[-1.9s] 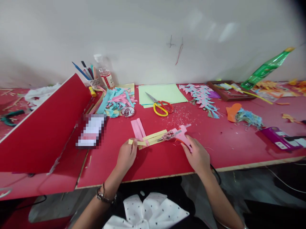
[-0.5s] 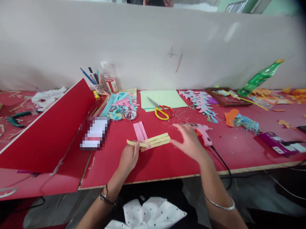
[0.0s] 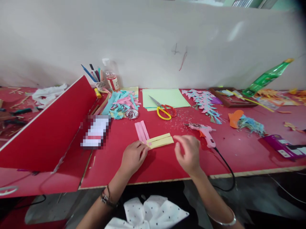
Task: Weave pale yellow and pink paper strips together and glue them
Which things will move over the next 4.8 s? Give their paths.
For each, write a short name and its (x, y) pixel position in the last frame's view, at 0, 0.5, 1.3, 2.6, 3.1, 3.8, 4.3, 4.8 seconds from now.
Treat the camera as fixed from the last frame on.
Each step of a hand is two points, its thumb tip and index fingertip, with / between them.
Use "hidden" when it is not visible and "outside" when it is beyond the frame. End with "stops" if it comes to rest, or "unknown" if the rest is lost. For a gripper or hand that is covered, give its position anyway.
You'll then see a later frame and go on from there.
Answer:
right hand: (177, 143)/(172, 135) (155, 160)/(153, 146) (171, 152)/(169, 143) (174, 143)/(170, 135) (171, 141)/(169, 133) (172, 142)/(172, 145) (163, 151)/(155, 147) (155, 158)/(151, 146)

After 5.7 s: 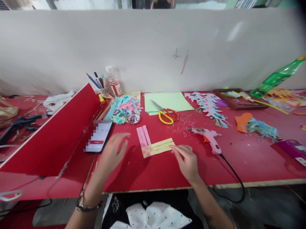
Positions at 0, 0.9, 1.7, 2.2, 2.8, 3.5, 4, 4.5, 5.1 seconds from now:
pink hot glue gun: (208, 135) (208, 135) (208, 135) (208, 135) (208, 135) (204, 134) (195, 133) (172, 140) (172, 139)
left hand: (125, 141)/(129, 137) (148, 165)/(151, 157) (147, 164)/(151, 156) (149, 158)/(151, 148) (150, 149)/(151, 144) (146, 142)/(143, 149) (142, 140)/(144, 148) stops
right hand: (176, 149)/(170, 148) (171, 156)/(166, 151) (167, 143)/(161, 139) (166, 139)/(167, 145) (164, 138)/(166, 142) (198, 137)/(202, 133) (200, 143)/(202, 138) (172, 151)/(177, 141) (176, 150)/(178, 141)

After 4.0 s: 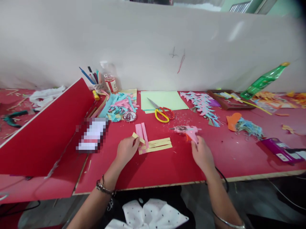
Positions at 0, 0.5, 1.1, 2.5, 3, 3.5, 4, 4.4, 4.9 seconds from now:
pink hot glue gun: (189, 132) (167, 137) (168, 137) (185, 137) (191, 136) (198, 134) (201, 135) stops
left hand: (138, 138)/(139, 146) (139, 138)/(139, 145) (139, 139)/(139, 146) (140, 139)/(140, 145) (140, 138)/(140, 145) (139, 139)/(140, 146) (147, 148)/(145, 148) stops
right hand: (194, 141)/(196, 136) (167, 148)/(172, 139) (171, 147)/(173, 139) (189, 146)/(190, 138) (196, 145)/(197, 139) (198, 138)/(204, 134) (187, 137)/(182, 131) (149, 157)/(148, 145) (158, 150)/(159, 143)

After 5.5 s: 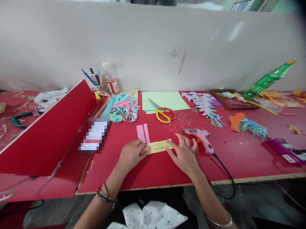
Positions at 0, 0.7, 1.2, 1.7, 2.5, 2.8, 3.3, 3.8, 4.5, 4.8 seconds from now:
woven yellow and pink paper strips: (152, 146) (151, 142) (147, 143) (148, 144) (144, 144) (143, 145) (144, 144) (143, 145) (145, 147) (145, 148)
left hand: (147, 150)/(145, 148) (146, 154)/(144, 141) (132, 144)/(137, 141) (137, 145)/(139, 138) (136, 137)/(138, 135) (98, 129)/(103, 119) (129, 137)/(131, 130) (139, 143)/(141, 139) (141, 143)/(141, 139) (144, 143)/(143, 140)
right hand: (168, 148)/(167, 142) (161, 148)/(158, 137) (153, 155)/(151, 143) (155, 134)/(148, 130) (153, 131)/(149, 131) (153, 132)/(149, 132) (154, 132)/(151, 131) (156, 133)/(156, 133) (156, 129)/(155, 133) (156, 129)/(152, 131)

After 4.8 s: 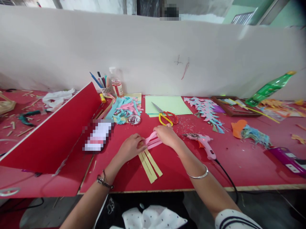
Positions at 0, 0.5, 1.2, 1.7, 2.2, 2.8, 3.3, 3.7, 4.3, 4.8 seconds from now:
pink hot glue gun: (203, 140) (203, 140) (203, 140) (203, 140) (199, 137) (161, 135) (160, 135) (162, 135) (166, 132) (160, 134)
left hand: (146, 146)/(145, 142) (141, 137)/(144, 139) (140, 139)/(143, 139) (135, 141)/(137, 143) (133, 140)/(134, 146) stops
right hand: (159, 132)/(155, 134) (152, 145)/(148, 133) (147, 145)/(144, 140) (183, 138)/(177, 137) (199, 145)/(200, 143) (163, 145)/(166, 134) (164, 145)/(164, 136) (167, 143)/(166, 136) (170, 141)/(168, 133) (166, 142)/(164, 135)

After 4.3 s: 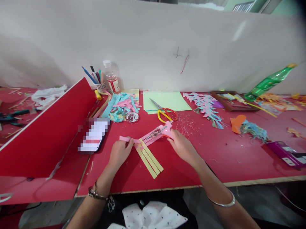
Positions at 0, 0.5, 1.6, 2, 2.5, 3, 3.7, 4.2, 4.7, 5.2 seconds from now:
pink hot glue gun: (165, 130) (159, 132) (171, 127) (175, 125) (178, 124) (179, 122) (171, 126) (178, 124) (199, 130) (201, 131)
left hand: (131, 140)/(132, 146) (132, 140)/(133, 145) (132, 140)/(133, 145) (132, 140)/(132, 145) (132, 139)/(132, 146) (131, 140)/(132, 145) (131, 139)/(132, 145) (132, 139)/(132, 145) (132, 140)/(133, 145) (138, 146)/(138, 146)
right hand: (170, 139)/(168, 131) (166, 139)/(163, 132) (177, 135)/(176, 128) (180, 134)/(178, 128) (182, 132)/(182, 126) (184, 131)/(184, 125) (175, 136)/(176, 128) (182, 133)/(182, 126) (198, 135)/(203, 133) (185, 134)/(181, 131)

